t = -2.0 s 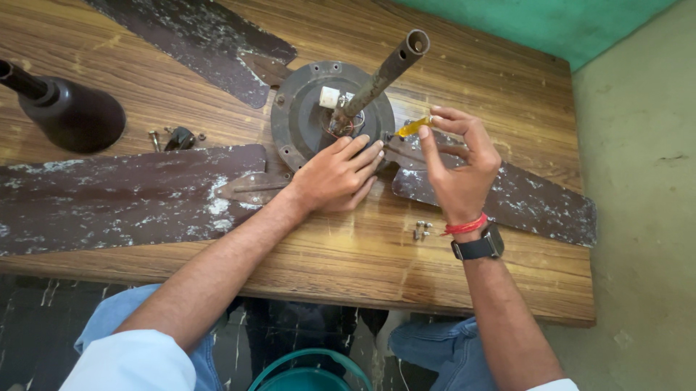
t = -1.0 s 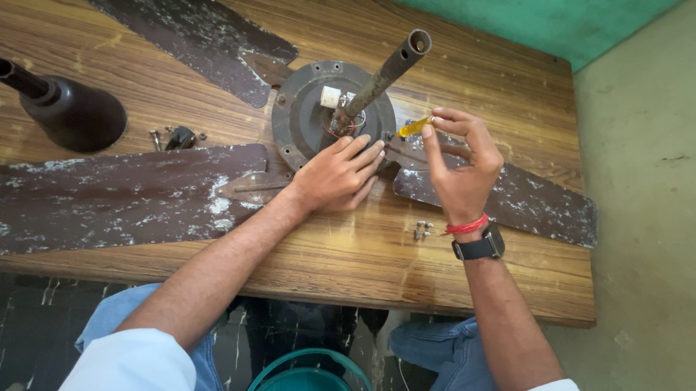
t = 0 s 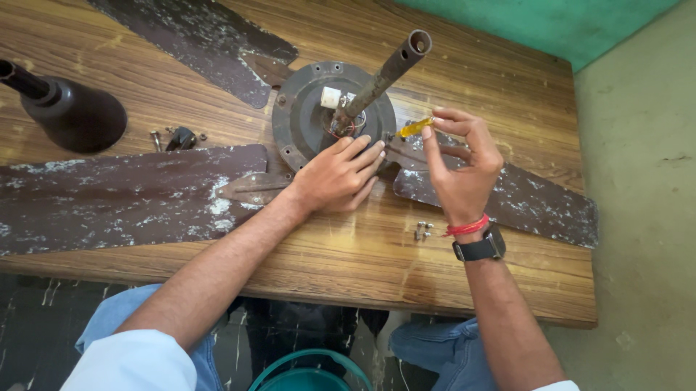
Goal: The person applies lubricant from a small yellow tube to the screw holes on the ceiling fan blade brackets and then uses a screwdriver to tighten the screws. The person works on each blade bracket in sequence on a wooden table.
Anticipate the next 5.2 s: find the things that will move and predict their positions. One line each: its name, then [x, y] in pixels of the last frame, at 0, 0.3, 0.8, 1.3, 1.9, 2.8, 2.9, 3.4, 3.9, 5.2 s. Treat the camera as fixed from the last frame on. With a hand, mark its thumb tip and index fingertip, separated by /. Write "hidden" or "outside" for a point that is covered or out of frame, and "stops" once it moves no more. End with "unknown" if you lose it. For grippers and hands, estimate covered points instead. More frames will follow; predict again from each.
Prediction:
right hand: [428, 127]/[438, 125] [427, 127]/[437, 126] [426, 127]/[437, 124] [427, 127]/[436, 124] [425, 126]/[435, 123] [422, 129]/[431, 107] [421, 130]/[429, 105] [414, 131]/[420, 116] [415, 127]/[424, 120] [418, 128]/[424, 115]

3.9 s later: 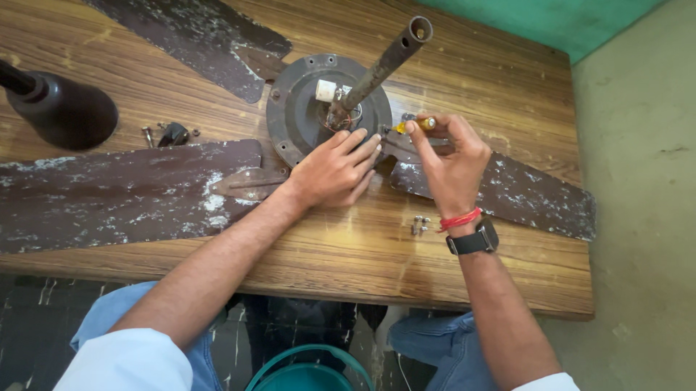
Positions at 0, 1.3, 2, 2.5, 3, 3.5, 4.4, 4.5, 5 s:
small yellow screwdriver: [411, 126] [412, 124] [411, 125] [409, 128] [409, 126] [432, 130] hidden hidden hidden
worn brown fan blade: [502, 189] [502, 189] [502, 189] [502, 189] [502, 189] [502, 189] [525, 194] stops
right hand: [412, 123]/[422, 116] [416, 124]/[422, 111] [414, 123]/[423, 114] [410, 124]/[423, 125] [412, 121]/[423, 124] [441, 119]/[449, 106] [383, 174]/[415, 141] stops

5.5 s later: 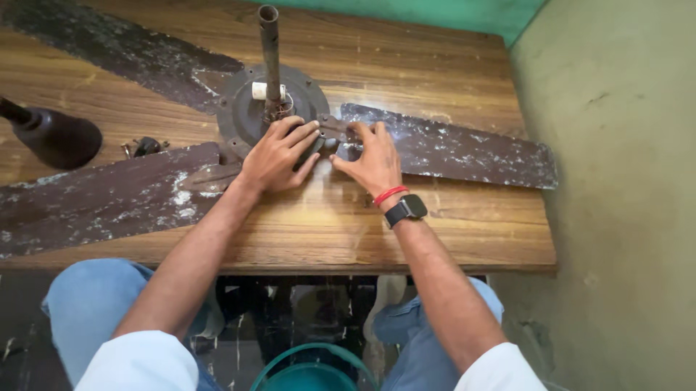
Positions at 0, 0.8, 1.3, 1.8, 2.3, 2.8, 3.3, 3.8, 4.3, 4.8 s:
small yellow screwdriver: hidden hidden hidden hidden hidden [394, 197] [396, 182] [347, 134] [341, 132] [353, 132]
worn brown fan blade: [446, 150] [423, 154] [427, 157] [426, 142] stops
small metal screw: hidden hidden hidden hidden [362, 190] [369, 197] [371, 183] [325, 123] [317, 129] [322, 132]
left hand: [314, 157]/[316, 131] [311, 162]/[308, 134] [311, 162]/[311, 134] [311, 158]/[311, 131] [312, 159]/[313, 132] [312, 160]/[313, 131] [312, 161]/[313, 132] [299, 175]/[310, 131] stops
right hand: [333, 160]/[350, 128] [328, 172]/[351, 144] [338, 174]/[359, 140] [344, 168]/[358, 127] [363, 162]/[365, 157] [381, 204]/[377, 198] [376, 187]/[373, 180] [329, 127]/[320, 110] [320, 128]/[318, 117] [337, 121]/[340, 115]

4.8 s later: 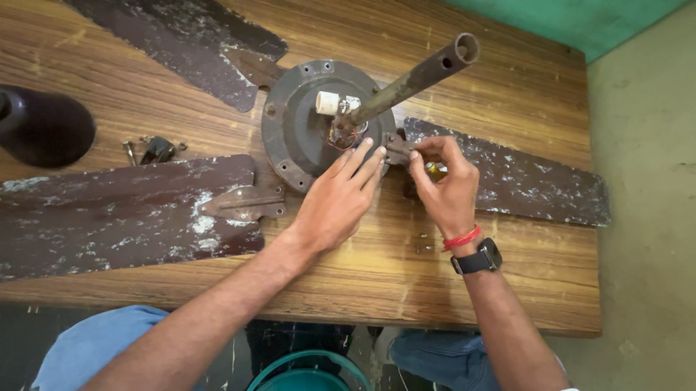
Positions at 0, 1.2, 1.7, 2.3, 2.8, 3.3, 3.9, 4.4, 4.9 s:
left hand: [351, 205]/[378, 158] [370, 193]/[381, 156] [360, 195]/[382, 155] [353, 199]/[383, 156] [354, 202]/[383, 156] stops
right hand: [414, 152]/[419, 146] [396, 166]/[409, 137] [399, 163]/[408, 134] [400, 160]/[408, 132] [402, 160]/[409, 133] [412, 151]/[409, 130] [402, 159]/[402, 147] stops

